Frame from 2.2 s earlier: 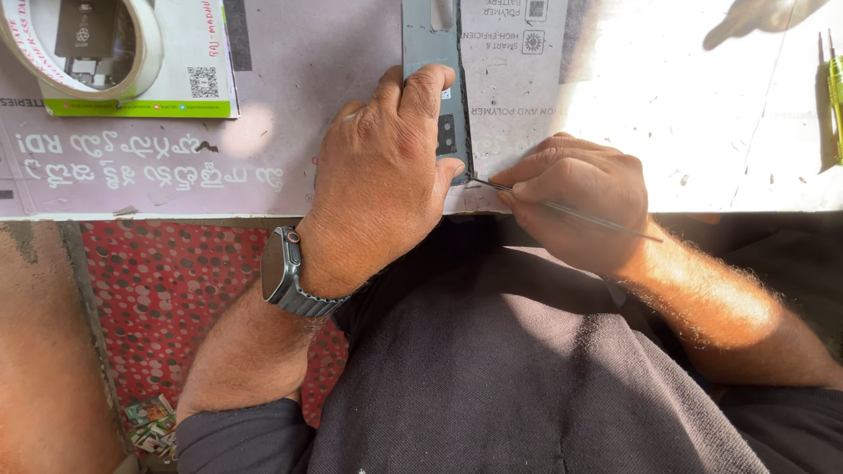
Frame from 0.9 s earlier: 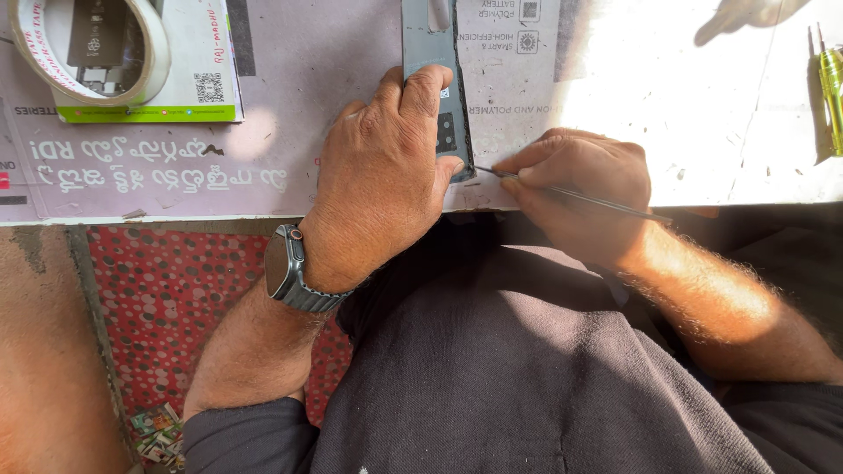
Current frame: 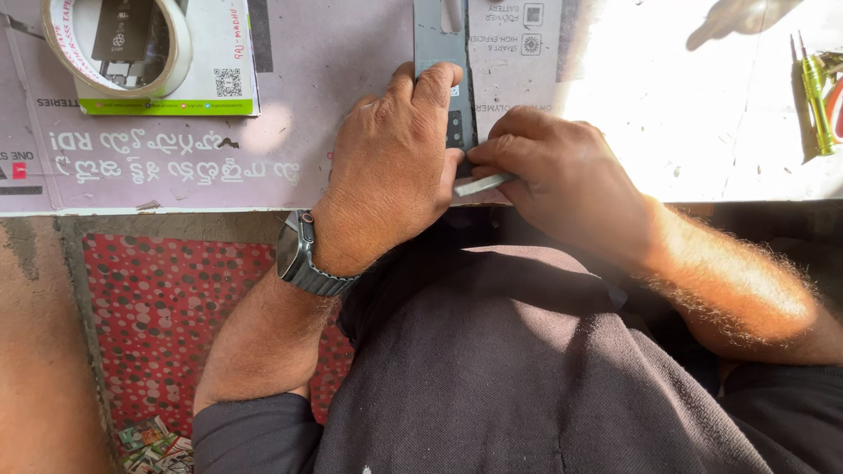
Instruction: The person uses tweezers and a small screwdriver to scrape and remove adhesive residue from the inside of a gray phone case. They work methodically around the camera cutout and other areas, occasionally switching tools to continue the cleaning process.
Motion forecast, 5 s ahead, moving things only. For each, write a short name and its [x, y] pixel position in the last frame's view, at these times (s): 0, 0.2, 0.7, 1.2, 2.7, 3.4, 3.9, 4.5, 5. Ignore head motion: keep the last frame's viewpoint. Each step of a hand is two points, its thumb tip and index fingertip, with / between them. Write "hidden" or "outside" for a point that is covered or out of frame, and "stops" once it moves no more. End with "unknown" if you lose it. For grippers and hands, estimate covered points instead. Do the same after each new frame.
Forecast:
gray phone back cover: [444, 61] [442, 60] [442, 59] [444, 65] [461, 61] [465, 65] [472, 59] stops
metal tweezers: [498, 179] [481, 188] [481, 193] [620, 69] [556, 177] [551, 186] [558, 178] stops
left hand: [457, 155]/[448, 70] [455, 153]/[446, 71] [457, 155]/[448, 72] [460, 162]/[449, 77] [441, 145]/[464, 80] [458, 146]/[468, 101] stops
right hand: [486, 187]/[475, 158] [490, 173]/[483, 163] [500, 187]/[492, 154] [594, 40]/[614, 30] [493, 185]/[516, 166] [492, 184]/[519, 172] [498, 167]/[529, 159] [500, 171]/[532, 164] [496, 178]/[527, 171]

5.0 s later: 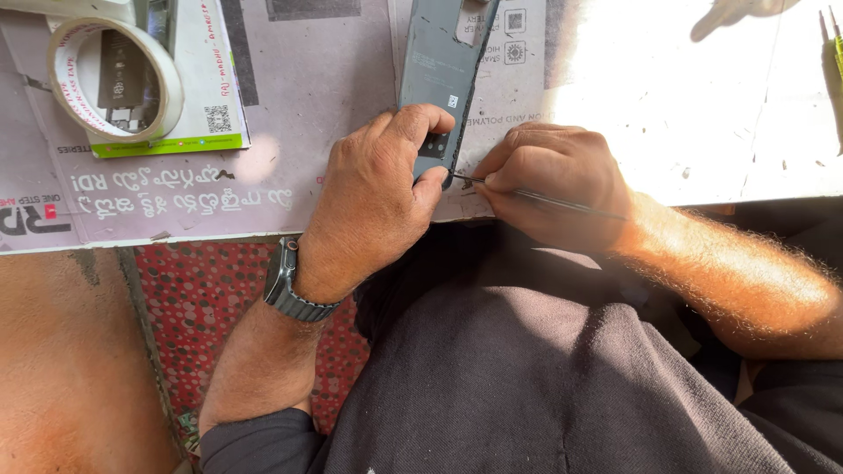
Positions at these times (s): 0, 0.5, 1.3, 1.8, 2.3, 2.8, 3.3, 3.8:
gray phone back cover: [439, 82] [438, 78] [441, 76] [443, 75] [443, 77] [452, 80] [461, 120] [461, 120]
metal tweezers: [541, 198] [542, 193] [544, 188] [568, 146] [584, 140] [670, 106] [711, 110] [759, 135]
left hand: [441, 166]/[441, 123] [442, 167]/[442, 122] [443, 168]/[443, 122] [442, 169]/[443, 121] [439, 167]/[441, 119] [441, 169]/[447, 128] [424, 159]/[392, 56] [675, 64]/[644, 76]
right hand: [478, 194]/[506, 187] [479, 182]/[510, 174] [483, 179]/[513, 175] [504, 137]/[532, 132] [518, 142]/[549, 132] [588, 97]/[628, 87] [645, 90]/[684, 80] [694, 108]/[737, 103]

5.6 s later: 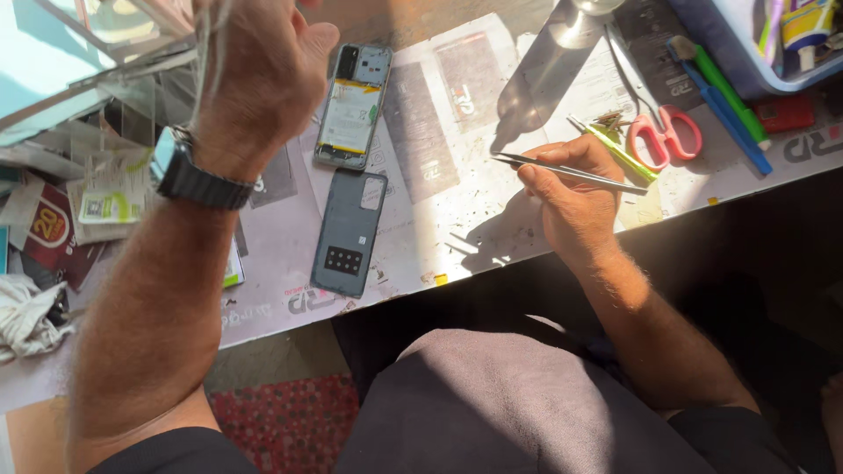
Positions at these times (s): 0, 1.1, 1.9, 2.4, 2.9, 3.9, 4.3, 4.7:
gray phone back cover: [349, 232] [336, 202] [340, 203] stops
metal tweezers: [569, 171] [424, 230] [414, 242] [414, 240] [412, 240] [418, 228] [417, 237] [414, 240]
left hand: [353, 22]/[326, 47] [349, 237]/[349, 218] [352, 232]/[346, 203] [359, 235]/[346, 204] stops
right hand: [529, 172]/[549, 162] [389, 237]/[396, 226] [386, 255]/[390, 242] [386, 246]/[391, 237] [383, 244]/[388, 235] [379, 232]/[390, 227] [387, 243]/[392, 234] [383, 251]/[392, 238]

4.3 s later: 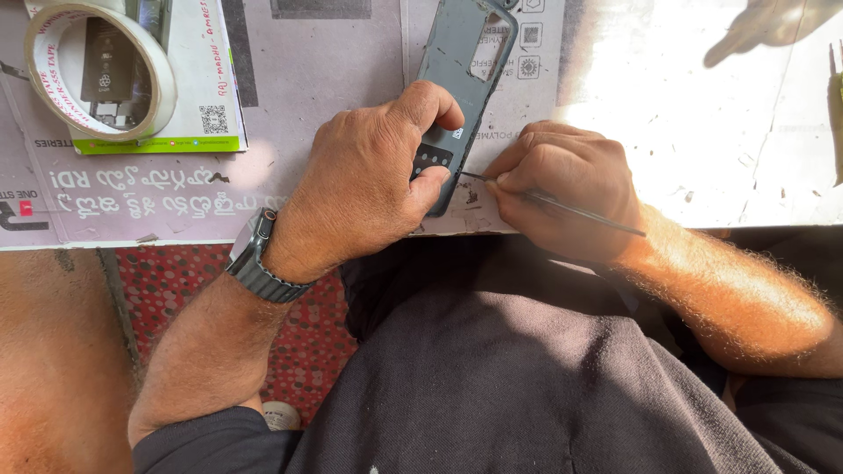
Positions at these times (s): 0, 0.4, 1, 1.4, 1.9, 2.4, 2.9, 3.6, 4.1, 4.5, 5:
gray phone back cover: [452, 105] [450, 107] [459, 84] [460, 101] [459, 103] [458, 97] [456, 98] [455, 101] [455, 101] [454, 105] [451, 96]
metal tweezers: [553, 201] [546, 204] [541, 191] [556, 194] [556, 184] [552, 194] [566, 176] [555, 191] [555, 184] [559, 184] [605, 146]
right hand: [492, 189]/[518, 186] [482, 197]/[516, 193] [500, 180]/[513, 174] [502, 184]/[524, 182] [496, 176]/[520, 176] [490, 173]/[520, 166] [501, 157]/[529, 157] [497, 177]/[522, 177] [498, 171]/[526, 175] [496, 172]/[525, 172] [538, 145]/[552, 136]

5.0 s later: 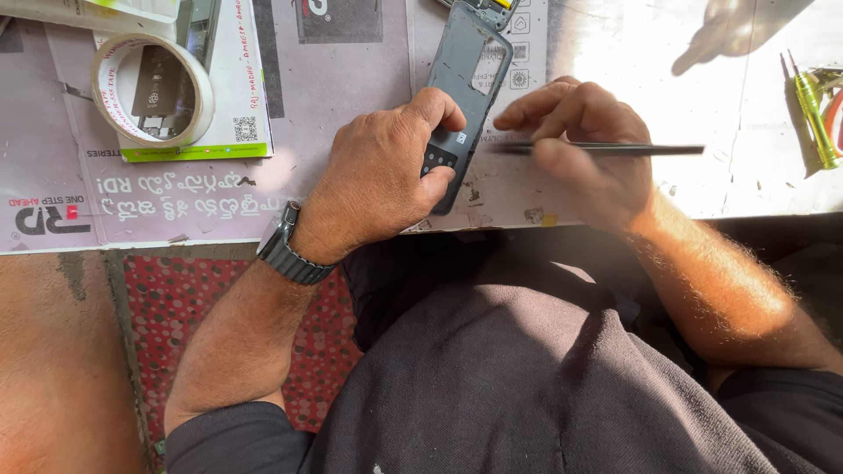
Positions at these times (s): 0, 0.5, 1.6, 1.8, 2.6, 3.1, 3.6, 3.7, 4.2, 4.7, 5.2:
gray phone back cover: [456, 108] [461, 103] [459, 122] [465, 109] [464, 91] [469, 89] [466, 89] [467, 89] [466, 85] [467, 88] [474, 90]
metal tweezers: [595, 149] [485, 159] hidden hidden [565, 160] [557, 179] [563, 165] [568, 159] [570, 155] [576, 152] [581, 150]
left hand: [446, 170]/[449, 124] [453, 163]/[452, 116] [457, 174]/[459, 124] [460, 158]/[463, 107] [450, 144]/[461, 104] [446, 138]/[461, 102] [465, 144]/[459, 105] stops
right hand: [537, 149]/[549, 141] [482, 158]/[470, 146] outside unknown

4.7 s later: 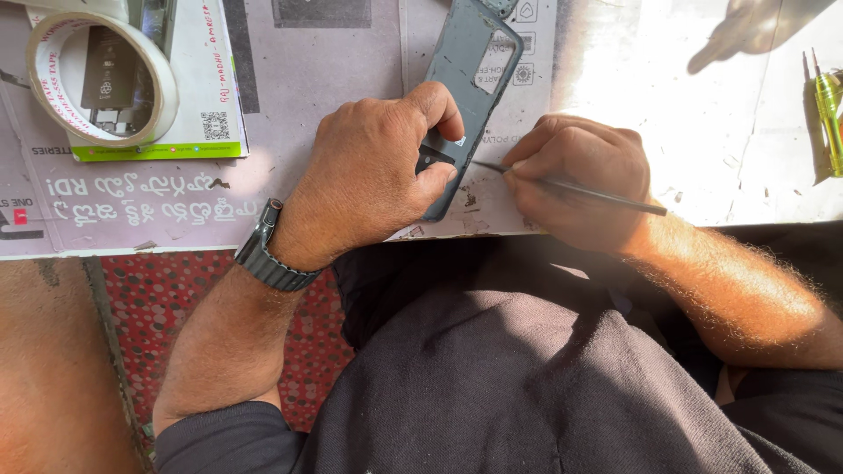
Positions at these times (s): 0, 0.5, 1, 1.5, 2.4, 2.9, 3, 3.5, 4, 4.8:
metal tweezers: [569, 187] [574, 185] [574, 187] [581, 178] [565, 188] [570, 185] [573, 181] [575, 185] [577, 188] [584, 169]
right hand: [509, 172]/[532, 170] [510, 177]/[536, 172] [516, 169]/[544, 166] [522, 166]/[546, 160] [516, 179]/[539, 171] [517, 173]/[542, 171] [519, 162]/[546, 162] [521, 160]/[544, 163] [521, 168]/[548, 166] [528, 157]/[549, 154]

